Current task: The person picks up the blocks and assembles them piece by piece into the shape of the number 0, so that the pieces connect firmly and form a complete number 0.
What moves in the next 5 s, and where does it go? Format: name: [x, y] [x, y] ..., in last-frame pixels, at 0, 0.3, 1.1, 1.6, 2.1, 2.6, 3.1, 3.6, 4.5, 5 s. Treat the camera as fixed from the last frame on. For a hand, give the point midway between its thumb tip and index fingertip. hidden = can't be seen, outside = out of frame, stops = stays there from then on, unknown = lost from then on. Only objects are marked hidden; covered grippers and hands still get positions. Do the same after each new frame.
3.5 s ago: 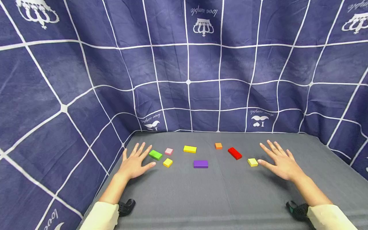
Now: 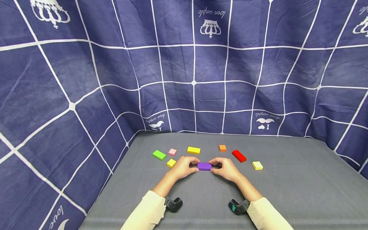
purple rectangular block: [205, 167] [205, 167] [207, 171] [209, 176] [209, 183] [209, 190] [210, 193] stops
left hand: [198, 169] [198, 169] [200, 174] [201, 180] [201, 187] [201, 194] [201, 198] stops
right hand: [208, 169] [209, 169] [212, 174] [214, 180] [215, 187] [215, 195] [215, 197] [215, 199] [227, 180] [245, 169]

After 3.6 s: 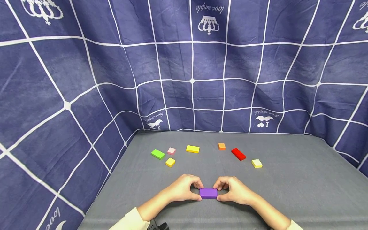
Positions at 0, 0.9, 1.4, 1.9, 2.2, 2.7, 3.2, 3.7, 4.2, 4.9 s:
small pale yellow square block: [257, 164] [257, 164] [257, 164] [257, 164] [257, 163] [257, 164] [256, 164] [253, 164] [247, 164] [236, 169]
right hand: [214, 198] [227, 179] [244, 167] [252, 163] [254, 164] [255, 165] [255, 166] [253, 166] [246, 166] [235, 172]

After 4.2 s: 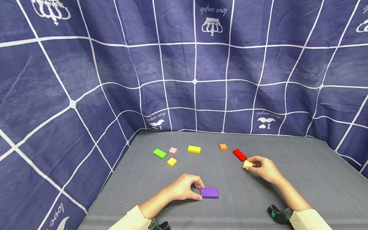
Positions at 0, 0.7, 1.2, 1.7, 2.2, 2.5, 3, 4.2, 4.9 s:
small pale yellow square block: [248, 165] [237, 169] [231, 173] [228, 176] [223, 182] [221, 184] stops
right hand: [247, 167] [236, 172] [230, 176] [227, 180] [221, 186] [219, 188] [218, 190] [218, 188] [213, 191]

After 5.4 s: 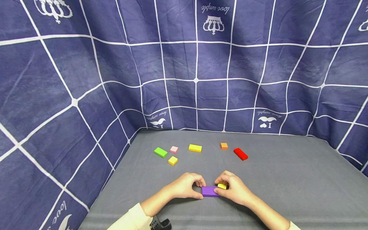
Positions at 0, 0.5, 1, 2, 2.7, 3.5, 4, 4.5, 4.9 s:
small yellow square block: [173, 160] [173, 160] [173, 161] [173, 161] [178, 165] [188, 174] [193, 179] [196, 182] [196, 183]
left hand: [202, 196] [196, 187] [180, 166] [172, 165] [177, 168] [187, 178] [192, 184] [195, 187] [196, 188]

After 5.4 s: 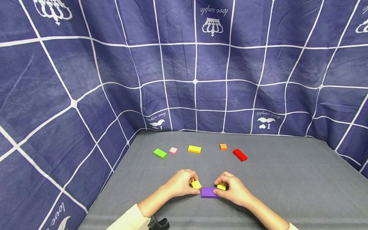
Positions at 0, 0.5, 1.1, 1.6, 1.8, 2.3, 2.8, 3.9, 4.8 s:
red rectangular block: [240, 155] [240, 155] [240, 155] [240, 155] [240, 155] [239, 154] [239, 154] [238, 156] [232, 162]
right hand: [213, 192] [214, 192] [213, 192] [216, 186] [221, 177] [233, 159] [240, 156] [238, 158] [231, 164]

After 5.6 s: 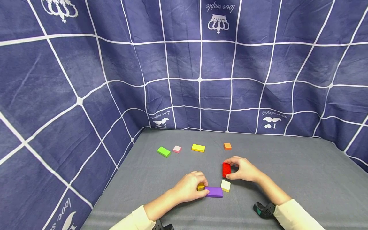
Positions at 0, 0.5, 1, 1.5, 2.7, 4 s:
left hand: [205, 193] [205, 193] [205, 193] [206, 193] [206, 193] [201, 182]
right hand: [225, 172] [223, 174] [224, 173] [224, 174] [224, 177] [223, 184]

